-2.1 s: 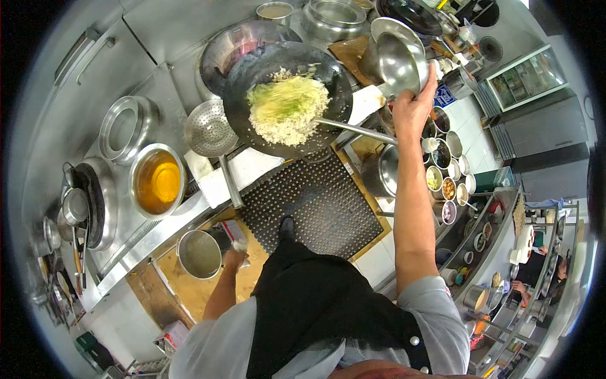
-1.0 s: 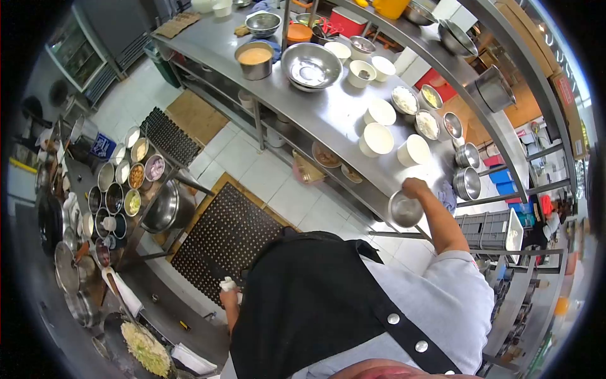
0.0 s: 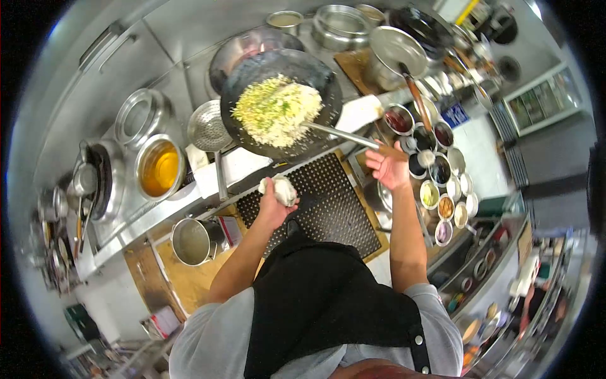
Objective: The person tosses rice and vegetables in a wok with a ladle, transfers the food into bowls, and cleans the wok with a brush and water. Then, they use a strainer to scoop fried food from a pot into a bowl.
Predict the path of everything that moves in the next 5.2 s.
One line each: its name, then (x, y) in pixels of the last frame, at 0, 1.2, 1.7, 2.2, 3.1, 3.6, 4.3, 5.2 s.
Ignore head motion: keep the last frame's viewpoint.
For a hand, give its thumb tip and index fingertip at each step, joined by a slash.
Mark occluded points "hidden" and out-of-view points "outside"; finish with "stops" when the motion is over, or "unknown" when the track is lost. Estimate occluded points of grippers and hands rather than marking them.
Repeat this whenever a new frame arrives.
black wok: (281, 104) (248, 58) (250, 57) (250, 70) (249, 55) (248, 54) stops
steel ladle with wooden handle: (346, 135) (275, 43) (279, 72) (299, 85) outside (256, 14) (239, 24) (240, 26)
white cloth: (281, 189) (246, 97) (248, 91) (246, 117) (245, 91) stops
left hand: (266, 176)/(289, 181) (250, 92)/(254, 95) (253, 85)/(257, 87) (253, 111)/(255, 110) (251, 85)/(253, 87) stops
right hand: (400, 140)/(374, 138) (278, 50)/(275, 43) (307, 91)/(295, 70) (325, 99)/(315, 75) outside outside (230, 1)/(237, 8) (225, 2)/(232, 10)

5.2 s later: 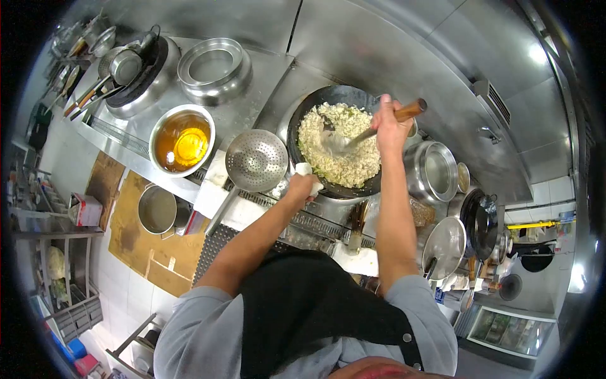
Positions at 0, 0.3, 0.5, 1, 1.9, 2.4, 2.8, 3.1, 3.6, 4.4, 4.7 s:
black wok: (339, 141) (336, 160) (342, 153) (339, 151) (344, 151) (347, 141) (346, 142) (348, 143) (348, 141) (339, 148) (336, 155)
steel ladle with wooden handle: (367, 134) (396, 138) (415, 156) (377, 185) (384, 185) (388, 143) (394, 151) (379, 151) (408, 131) (373, 170) (344, 218)
white cloth: (307, 173) (285, 202) (298, 186) (304, 180) (301, 178) (304, 170) (303, 170) (303, 170) (304, 170) (298, 181) (289, 187)
left hand: (316, 174)/(315, 176) (296, 209)/(297, 205) (310, 192)/(310, 190) (310, 189)/(310, 190) (311, 180)/(312, 183) (313, 175)/(312, 174) (312, 174)/(311, 173) (312, 174)/(311, 173) (314, 173)/(313, 174) (310, 186)/(309, 186) (298, 190)/(300, 190)
right hand: (385, 95)/(381, 113) (424, 98)/(414, 118) (451, 100)/(440, 124) (422, 146)/(407, 163) (426, 168)/(412, 182) (402, 105)/(398, 116) (419, 130)/(413, 145) (399, 126)/(396, 140) (438, 102)/(431, 120) (409, 133)/(398, 147) (360, 237)/(354, 222)

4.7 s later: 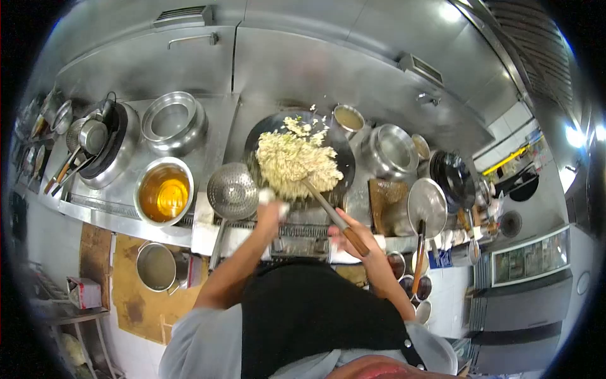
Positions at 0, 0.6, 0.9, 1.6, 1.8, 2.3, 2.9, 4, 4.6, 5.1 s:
black wok: (300, 159) (310, 158) (306, 160) (309, 152) (307, 152) (297, 176) (306, 154) (303, 147) stops
steel ladle with wooden handle: (325, 206) (334, 203) (331, 220) (357, 184) (354, 209) (333, 203) (342, 190) (335, 127) (337, 112) (328, 149)
white cloth: (271, 199) (280, 193) (279, 194) (281, 185) (282, 185) (265, 226) (281, 192) (281, 184) stops
left hand: (279, 199)/(280, 199) (287, 193)/(290, 194) (288, 197)/(289, 199) (292, 179)/(291, 184) (289, 183)/(289, 185) (276, 226)/(276, 224) (290, 191)/(289, 192) (288, 183)/(288, 186) stops
right hand: (344, 214)/(335, 207) (343, 231)/(346, 208) (348, 257)/(348, 233) (363, 218)/(370, 198) (357, 233)/(364, 213) (339, 232)/(344, 210) (360, 199)/(345, 189) (335, 94)/(339, 107) (349, 81)/(347, 92) (332, 141)/(333, 146)

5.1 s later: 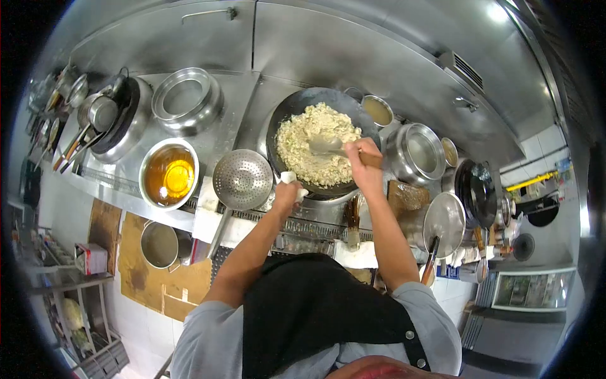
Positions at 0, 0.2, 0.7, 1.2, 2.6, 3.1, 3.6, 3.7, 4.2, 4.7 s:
black wok: (323, 142) (322, 142) (324, 148) (324, 143) (310, 179) (319, 159) (322, 152) (323, 152) (323, 158) (326, 162)
steel ladle with wooden handle: (345, 153) (342, 184) (389, 191) (365, 151) (340, 224) (365, 205) (339, 222) (346, 208) (342, 219) (365, 212)
white cloth: (291, 181) (291, 181) (291, 182) (291, 182) (274, 237) (285, 200) (292, 185) (288, 189) (283, 208) (290, 211)
left hand: (299, 181)/(301, 183) (301, 184)/(303, 188) (300, 182)/(301, 186) (300, 181)/(302, 184) (286, 229)/(289, 228) (293, 201)/(294, 200) (301, 185)/(303, 186) (295, 191)/(297, 192) (293, 208)/(294, 206) (299, 210)/(293, 198)
right hand: (350, 144)/(351, 150) (354, 202)/(349, 194) (381, 242)/(395, 217) (364, 173)/(370, 158) (343, 265)/(356, 243) (356, 247)/(366, 224) (344, 251)/(352, 229) (348, 238)/(359, 217) (344, 248)/(353, 227) (355, 237)/(360, 226)

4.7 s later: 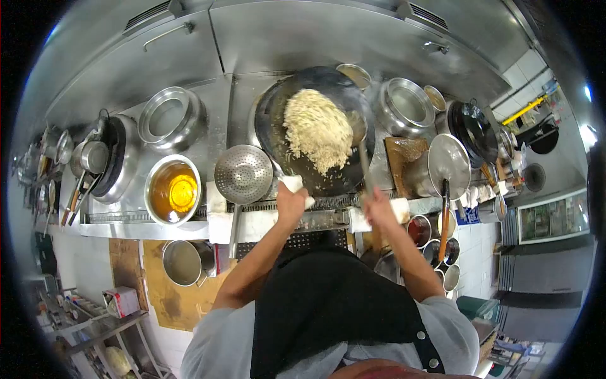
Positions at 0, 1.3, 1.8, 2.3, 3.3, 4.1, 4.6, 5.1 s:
black wok: (314, 131) (302, 144) (310, 130) (313, 136) (327, 210) outside outside outside
steel ladle with wooden handle: (365, 169) (340, 194) (367, 172) (330, 189) (346, 286) outside outside outside
white cloth: (294, 187) (278, 205) (286, 174) (278, 172) (275, 249) outside outside outside
left hand: (301, 183)/(293, 174) (285, 200)/(289, 200) (293, 172)/(295, 173) (286, 179)/(288, 179) (282, 250)/(284, 252) outside outside outside
right hand: (363, 195)/(365, 184) (360, 238)/(361, 209) (374, 211)/(379, 188) (339, 206)/(332, 201) (345, 315)/(343, 300) outside outside outside

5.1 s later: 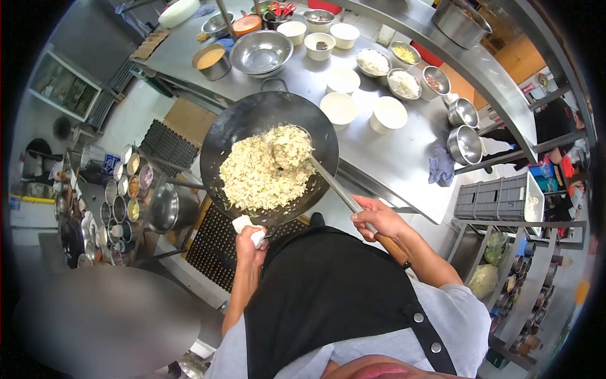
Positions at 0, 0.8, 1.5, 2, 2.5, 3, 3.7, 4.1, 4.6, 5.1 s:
black wok: (269, 158) (242, 203) (275, 210) (284, 222) (283, 221) (285, 217) (284, 214) (283, 206) (283, 212) (289, 213)
steel ladle with wooden handle: (337, 188) (296, 248) (348, 244) (355, 242) (359, 241) (361, 237) (357, 231) (366, 235) stops
white cloth: (247, 228) (227, 259) (263, 271) (283, 286) (282, 282) (284, 279) (281, 277) (275, 275) (281, 277) (284, 277)
left hand: (256, 225)/(257, 224) (234, 256)/(235, 260) (270, 267)/(276, 269) (291, 281)/(296, 282) (290, 277)/(294, 279) (290, 274)/(295, 275) (288, 272)/(292, 273) (286, 267)/(285, 267) (284, 272)/(288, 272) (290, 272)/(292, 273)
right hand: (354, 218)/(342, 197) (315, 273)/(309, 261) (358, 263)/(349, 252) (368, 258)/(356, 250) (373, 256)/(364, 251) (375, 254)/(359, 236) (371, 249)/(359, 230) (376, 253)/(362, 243) (377, 253)/(364, 240) (383, 255)/(372, 246)

